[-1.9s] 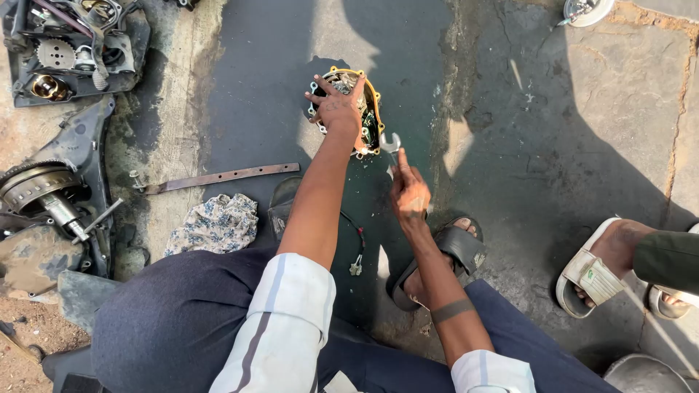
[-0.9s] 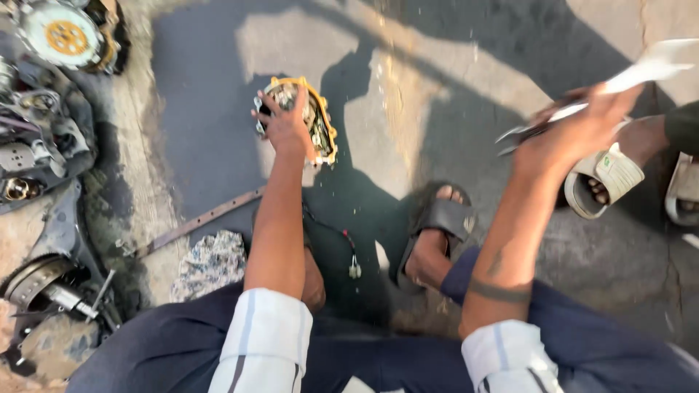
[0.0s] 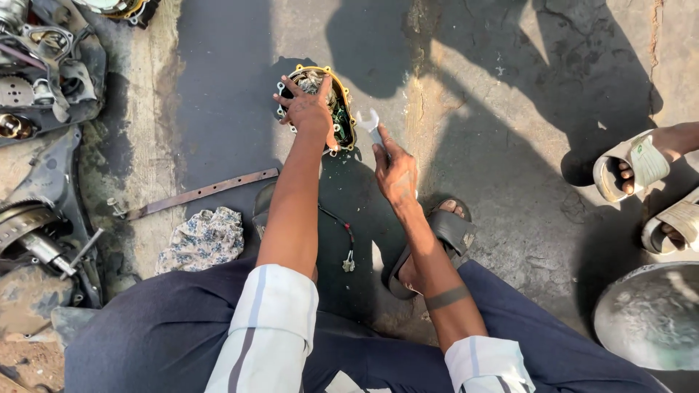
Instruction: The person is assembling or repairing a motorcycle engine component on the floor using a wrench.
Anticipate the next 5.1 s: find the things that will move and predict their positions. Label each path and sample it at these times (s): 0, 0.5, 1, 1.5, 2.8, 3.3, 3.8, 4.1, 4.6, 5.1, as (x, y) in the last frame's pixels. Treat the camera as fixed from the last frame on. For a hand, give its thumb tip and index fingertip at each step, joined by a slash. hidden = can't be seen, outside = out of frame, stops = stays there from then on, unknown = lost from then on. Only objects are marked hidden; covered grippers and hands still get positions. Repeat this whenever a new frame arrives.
silver open-end wrench: (380, 145) (374, 151) (375, 147) (379, 144) (374, 149) (371, 158) (372, 158) (390, 151) (380, 162) (378, 144)
left hand: (335, 147)/(326, 74) (332, 144)/(331, 69) (331, 138)/(329, 68) (336, 142)/(329, 67) (336, 148)/(331, 69) (336, 147)/(329, 67) (334, 144)/(327, 63) (323, 120)/(324, 64) (358, 141)/(311, 66) (357, 135)/(313, 67)
right hand: (377, 147)/(382, 124) (371, 152)/(375, 130) (373, 151)/(379, 128) (377, 152)/(379, 136) (374, 153)/(377, 132) (372, 160)/(371, 141) (368, 159)/(372, 139) (386, 151)/(396, 133) (375, 159)/(390, 143) (376, 146)/(386, 130)

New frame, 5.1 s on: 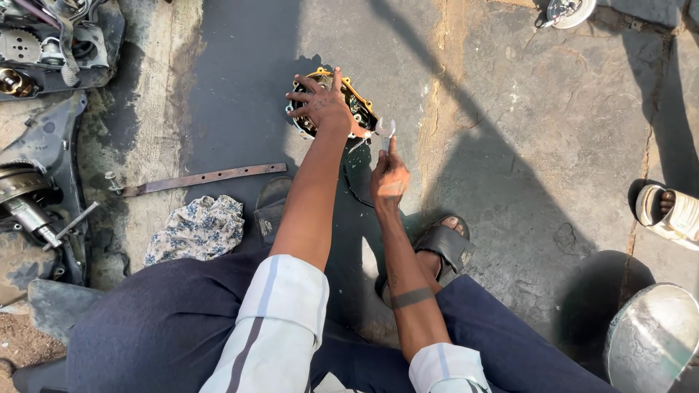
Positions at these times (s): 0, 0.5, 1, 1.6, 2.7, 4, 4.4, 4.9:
silver open-end wrench: (386, 151) (388, 148) (389, 151) (399, 147) (399, 151) (393, 176) (379, 195) (379, 195)
left hand: (368, 139)/(332, 67) (367, 133)/(331, 64) (369, 139)/(333, 69) (368, 135)/(331, 65) (364, 142)/(337, 68) (329, 116)/(336, 69) (342, 150)/(299, 80) (343, 152)/(290, 93)
right hand: (383, 153)/(394, 138) (386, 148)/(396, 133) (386, 152)/(397, 135) (394, 148)/(409, 132) (395, 151)/(405, 134) (389, 172)/(395, 168) (375, 143)/(378, 138) (365, 138)/(373, 144)

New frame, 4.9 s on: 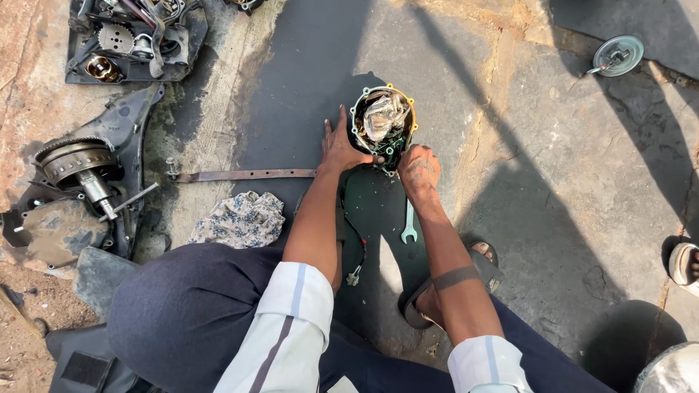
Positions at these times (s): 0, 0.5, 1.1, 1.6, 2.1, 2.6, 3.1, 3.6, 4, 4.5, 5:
silver open-end wrench: (410, 210) (410, 210) (410, 210) (410, 210) (408, 210) (432, 187) (413, 186) (408, 190) (414, 185) (425, 179) (442, 171)
engine cover with yellow gasket: (383, 127) (384, 126) (383, 126) (376, 135) (380, 145) (383, 126) (379, 121) stops
left hand: (380, 164)/(337, 105) (383, 162)/(347, 101) (385, 99)/(354, 94) (376, 114)/(381, 125) (375, 173)/(361, 96) (367, 145)/(370, 95) (365, 134)/(366, 87) (366, 130)/(363, 82) (365, 130)/(366, 82) (365, 129)/(355, 86) (388, 147)/(349, 88)
right hand: (403, 154)/(410, 160) (402, 156)/(410, 161) (438, 127)/(436, 129) (417, 177)/(424, 178) (399, 215)/(417, 206) (423, 184)/(428, 182) (411, 185)/(420, 167) (403, 194)/(406, 173) (411, 189)/(416, 166) (422, 184)/(424, 176) (435, 175)/(448, 156)

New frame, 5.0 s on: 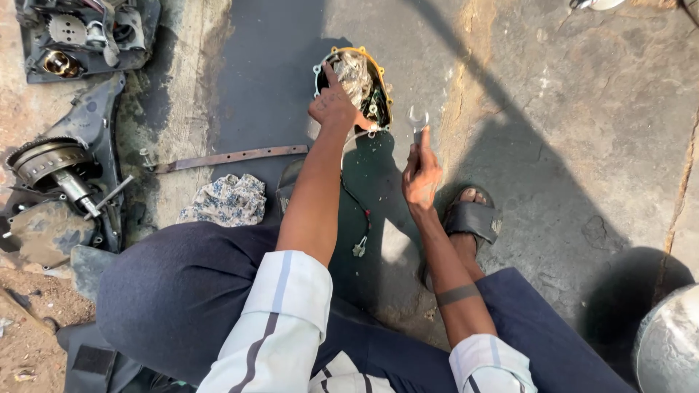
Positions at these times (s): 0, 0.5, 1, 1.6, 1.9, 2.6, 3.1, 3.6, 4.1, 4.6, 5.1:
silver open-end wrench: (418, 144) (402, 158) (402, 156) (399, 155) (406, 158) (409, 157) (402, 157) (413, 161) (406, 163) (411, 155) (414, 156)
left hand: (367, 122)/(318, 62) (371, 127)/(314, 63) (371, 127)/(315, 65) (374, 126)/(315, 67) (367, 129)/(311, 72) (357, 116)/(321, 64) (370, 130)/(316, 68) (340, 118)/(322, 73) (342, 120)/(320, 75) (345, 114)/(316, 66) (376, 127)/(312, 65)
right hand: (415, 148)/(426, 127) (403, 155)/(407, 135) (401, 155)/(406, 135) (397, 155)/(401, 135) (405, 152)/(409, 134) (407, 152)/(410, 132) (397, 155)/(400, 139) (409, 159)/(413, 148) (400, 161)/(400, 142) (406, 149)/(410, 132) (410, 150)/(421, 134)

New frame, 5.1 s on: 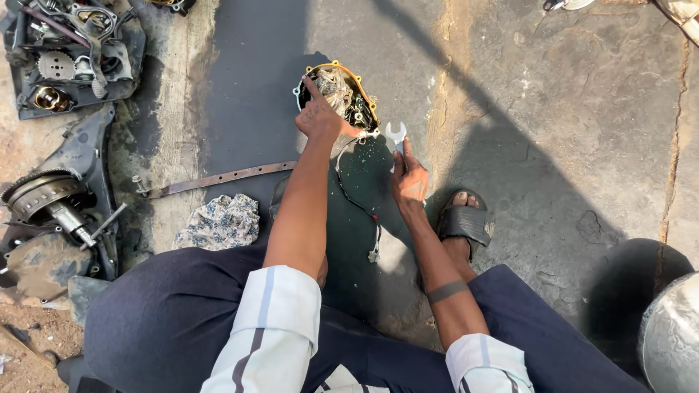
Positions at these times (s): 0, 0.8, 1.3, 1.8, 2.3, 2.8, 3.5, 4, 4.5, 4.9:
silver open-end wrench: (402, 158) (408, 158) (401, 154) (395, 157) (393, 156) (390, 154) (387, 152) (382, 151) (381, 152) (375, 162)
left hand: (363, 133)/(296, 77) (350, 133)/(294, 79) (358, 135)/(294, 80) (361, 134)/(298, 78) (360, 132)/(297, 76) (354, 132)/(297, 72) (319, 111)/(312, 62) (323, 110)/(316, 60) stops
right hand: (398, 153)/(407, 137) (403, 155)/(414, 139) (396, 151)/(405, 136) (389, 155)/(393, 138) (387, 153)/(391, 136) (384, 153)/(389, 136) (379, 148)/(385, 130) (372, 148)/(380, 133) (373, 152)/(379, 132) (365, 162)/(365, 146)

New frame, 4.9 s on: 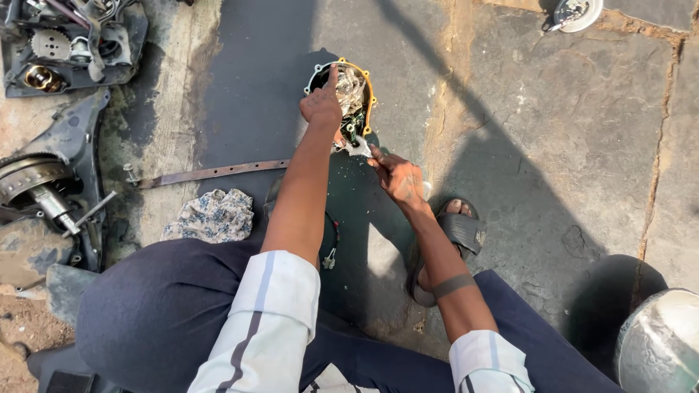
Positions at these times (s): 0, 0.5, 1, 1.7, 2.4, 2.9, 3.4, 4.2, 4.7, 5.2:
silver open-end wrench: (380, 163) (384, 159) (395, 159) (400, 150) (393, 154) (393, 150) (398, 150) (394, 158) (386, 163) (395, 157)
left hand: (329, 109)/(329, 61) (330, 110)/(330, 61) (331, 107)/(333, 58) (328, 106)/(330, 60) (332, 108)/(327, 57) (339, 109)/(332, 63) (333, 104)/(331, 60) (336, 107)/(332, 60) (340, 106)/(334, 59) (341, 96)/(331, 49)
right hand: (370, 162)/(371, 146) (374, 159)/(379, 145) (385, 157)/(390, 145) (390, 148)/(394, 136) (381, 153)/(383, 144) (383, 148)/(385, 146) (389, 145)/(392, 133) (381, 154)/(382, 146) (376, 160)/(381, 145) (387, 155)/(392, 142)

